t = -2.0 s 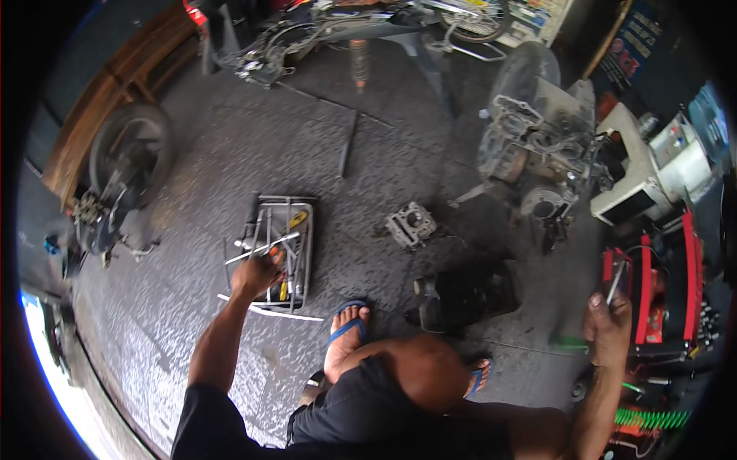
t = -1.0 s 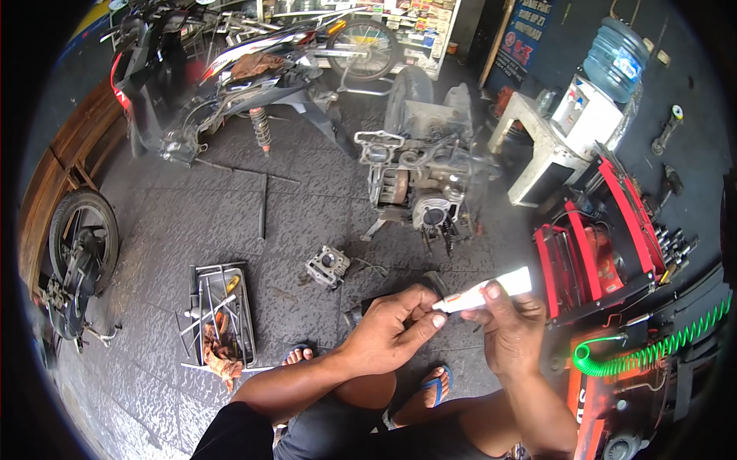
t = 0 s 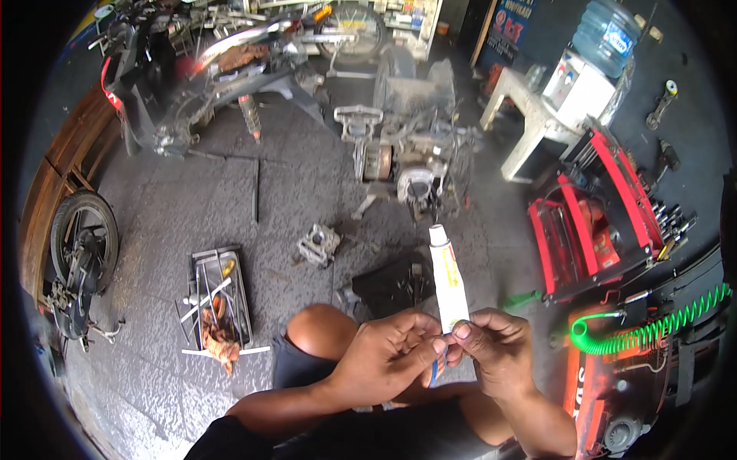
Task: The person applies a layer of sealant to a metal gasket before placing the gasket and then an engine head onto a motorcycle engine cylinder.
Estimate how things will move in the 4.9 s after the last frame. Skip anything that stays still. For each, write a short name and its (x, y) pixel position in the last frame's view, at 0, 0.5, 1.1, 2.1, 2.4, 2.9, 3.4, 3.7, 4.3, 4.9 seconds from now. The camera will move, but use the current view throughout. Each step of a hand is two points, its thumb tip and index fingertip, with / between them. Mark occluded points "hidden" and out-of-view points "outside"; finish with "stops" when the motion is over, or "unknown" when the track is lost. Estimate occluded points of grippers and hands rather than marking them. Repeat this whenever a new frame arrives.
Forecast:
sealant tube: (449, 285) (403, 372) (401, 372) (399, 382) (395, 385) (391, 392) (398, 395) (398, 387) (408, 377) (397, 361)
small white tube cap: (438, 235) (416, 336) (413, 346) (410, 361) (402, 366) (398, 364) (403, 372) (406, 365) (420, 353) (395, 326)
left hand: (436, 348)/(440, 338) (383, 408)/(386, 406) (383, 396)/(392, 397) (383, 401)/(394, 399) (381, 398)/(391, 396) (386, 398)/(391, 398) (389, 396)/(393, 400) (390, 392)/(387, 391) (398, 403)/(392, 400) (392, 384)/(394, 392)
right hand: (458, 326)/(451, 328) (389, 407)/(383, 405) (389, 399)/(384, 394) (386, 401)/(387, 402) (385, 403)/(388, 405) (383, 408)/(384, 406) (393, 401)/(390, 401) (394, 395)/(394, 395) (407, 385)/(403, 382) (398, 397)/(404, 387)

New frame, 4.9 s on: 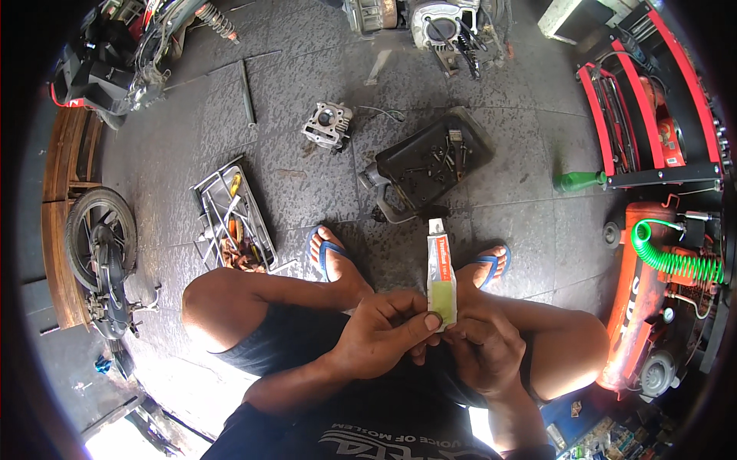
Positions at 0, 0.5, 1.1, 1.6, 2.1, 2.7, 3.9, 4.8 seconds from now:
sealant tube: (441, 279) (443, 298) (450, 304) (444, 296) (448, 357) (447, 298) (455, 300) (456, 317)
small white tube cap: (435, 227) (439, 265) (457, 267) (445, 252) (446, 376) (448, 255) (462, 265) (459, 292)
left hand: (436, 318)/(439, 326) (435, 337)/(436, 332) (432, 336)/(442, 333) (435, 344)/(451, 338) (435, 356)/(442, 343) (438, 338)/(454, 337) (446, 340)/(456, 337) (447, 345)/(456, 336)
right hand: (444, 331)/(451, 323) (448, 331)/(466, 324) (440, 347)/(455, 339) (444, 345)/(447, 342) (446, 351)/(463, 343) (447, 340)/(463, 334) (451, 338)/(464, 330) (452, 346)/(455, 342)

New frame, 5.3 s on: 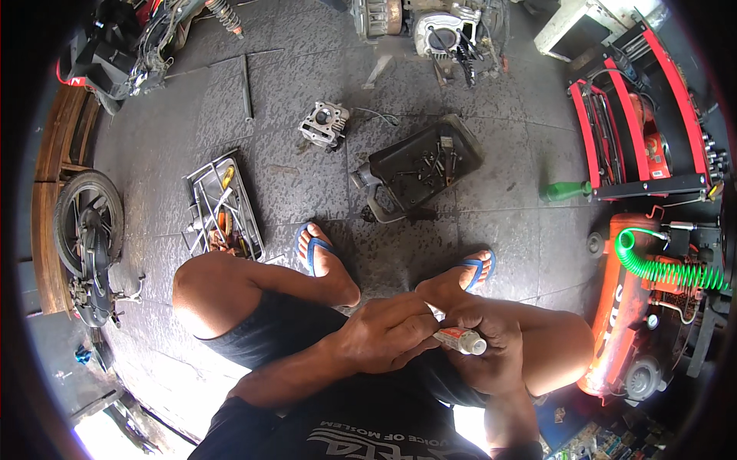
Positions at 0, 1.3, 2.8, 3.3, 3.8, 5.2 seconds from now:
sealant tube: (455, 338) (424, 315) (435, 323) (437, 323) hidden (490, 336)
small white tube cap: (474, 345) (390, 304) hidden hidden hidden (476, 324)
left hand: (439, 337)/(429, 328) (423, 320)/(432, 304) (434, 339)/(423, 329) (434, 348)/(424, 333) (431, 341)/(431, 318) (490, 350)/(505, 321)
right hand: (437, 339)/(446, 327) (445, 336)/(441, 324) (440, 338)/(441, 336) (433, 344)/(431, 337) (430, 310)/(427, 305) (486, 355)/(458, 357)

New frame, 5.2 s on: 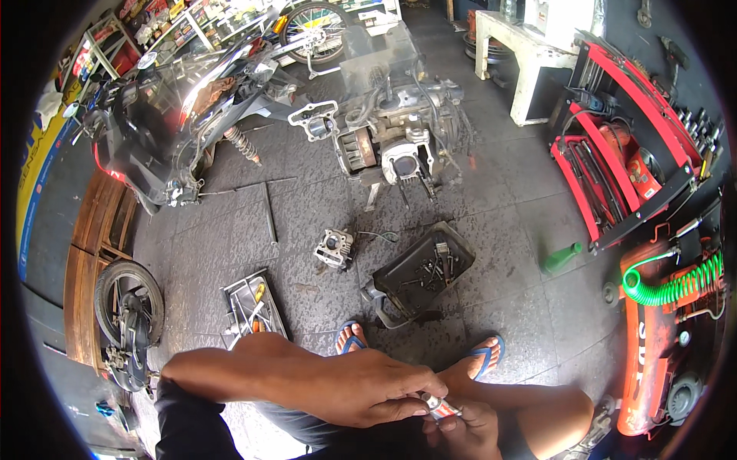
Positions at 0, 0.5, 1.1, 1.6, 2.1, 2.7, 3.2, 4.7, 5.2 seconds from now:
sealant tube: (442, 408) (445, 393) (443, 380) (453, 375) (457, 368) (465, 363) (471, 368) (454, 319) (441, 347)
metal gasket: (314, 120) (314, 120) (314, 120) (314, 120) (314, 120) (314, 120) (314, 120) (438, 280) (405, 317)
left hand: (426, 416)/(440, 395) (416, 399)/(419, 377) (431, 378)/(413, 367) (448, 366)/(430, 360) (450, 349)/(431, 354) (441, 357)/(420, 360) (308, 317)/(305, 314) (399, 295)/(433, 268) (369, 340)/(458, 297)
right hand: (446, 424)/(430, 428) (445, 405)/(431, 410) (438, 394)/(430, 384) (448, 389)/(442, 373) (456, 384)/(443, 365) (478, 372)/(450, 357) (477, 378)/(457, 374) (457, 336)/(445, 311) (452, 360)/(427, 337)

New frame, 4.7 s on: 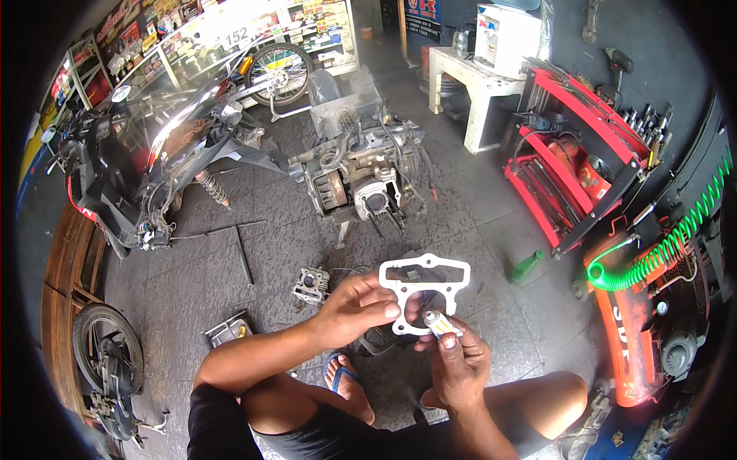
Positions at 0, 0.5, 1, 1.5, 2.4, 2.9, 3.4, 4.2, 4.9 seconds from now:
sealant tube: (441, 325) (434, 349) (479, 345) (466, 326) (460, 329) (459, 332) (462, 334) (459, 335) (455, 338)
metal gasket: (424, 292) (403, 326) (394, 313) (402, 329) (409, 331) (403, 331) (409, 331) stops
left hand: (393, 309)/(416, 285) (377, 346)/(441, 307) (373, 348)/(431, 290) (379, 375)/(434, 298) (391, 377)/(439, 302) (382, 377)/(439, 303) (388, 375)/(441, 305) (388, 376)/(442, 309) (388, 366)/(438, 300)
right hand: (446, 338)/(431, 320) (446, 358)/(421, 343) (477, 356)/(478, 337) (466, 342)/(478, 327) (461, 345)/(475, 333) (460, 345)/(474, 334) (462, 346)/(475, 334) (462, 347)/(474, 335) (458, 353)/(467, 344)

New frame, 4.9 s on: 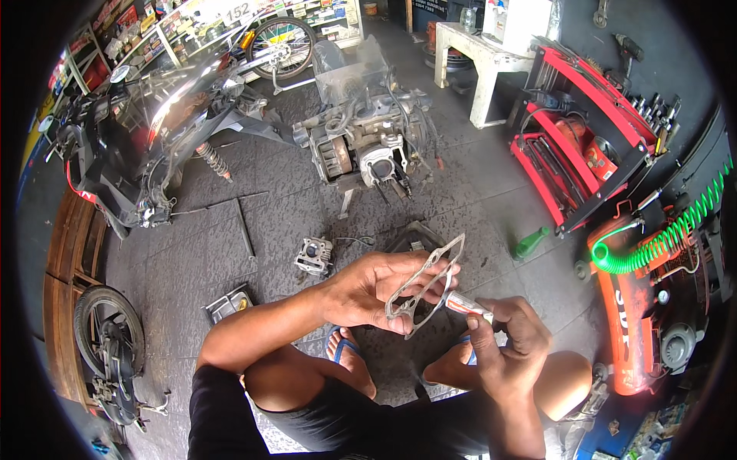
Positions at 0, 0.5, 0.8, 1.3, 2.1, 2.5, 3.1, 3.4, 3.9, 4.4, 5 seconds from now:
sealant tube: (468, 305) (469, 302) (441, 331) (448, 315) (463, 295) (435, 324) (443, 317) (427, 331) (435, 324) (458, 306) (451, 309)
metal gasket: (425, 285) (424, 284) (423, 277) (430, 278) (429, 286) (426, 274) (420, 268) (420, 267) (417, 267) stops
left hand: (400, 332)/(451, 263) (399, 332)/(450, 259) (398, 323)/(447, 254) (413, 326)/(452, 262) (407, 328)/(448, 268) (407, 312)/(451, 255) (399, 307)/(444, 250) (398, 307)/(442, 249) (396, 306)/(440, 248) stops
right hand: (471, 320)/(480, 311) (474, 315)/(483, 305) (448, 339)/(457, 324) (450, 328)/(463, 310) (467, 310)/(476, 299) (441, 334)/(452, 320) (444, 331)/(456, 319) (435, 339)/(447, 326) (440, 335)/(448, 325) (462, 315)/(469, 308) (460, 315)/(468, 308)

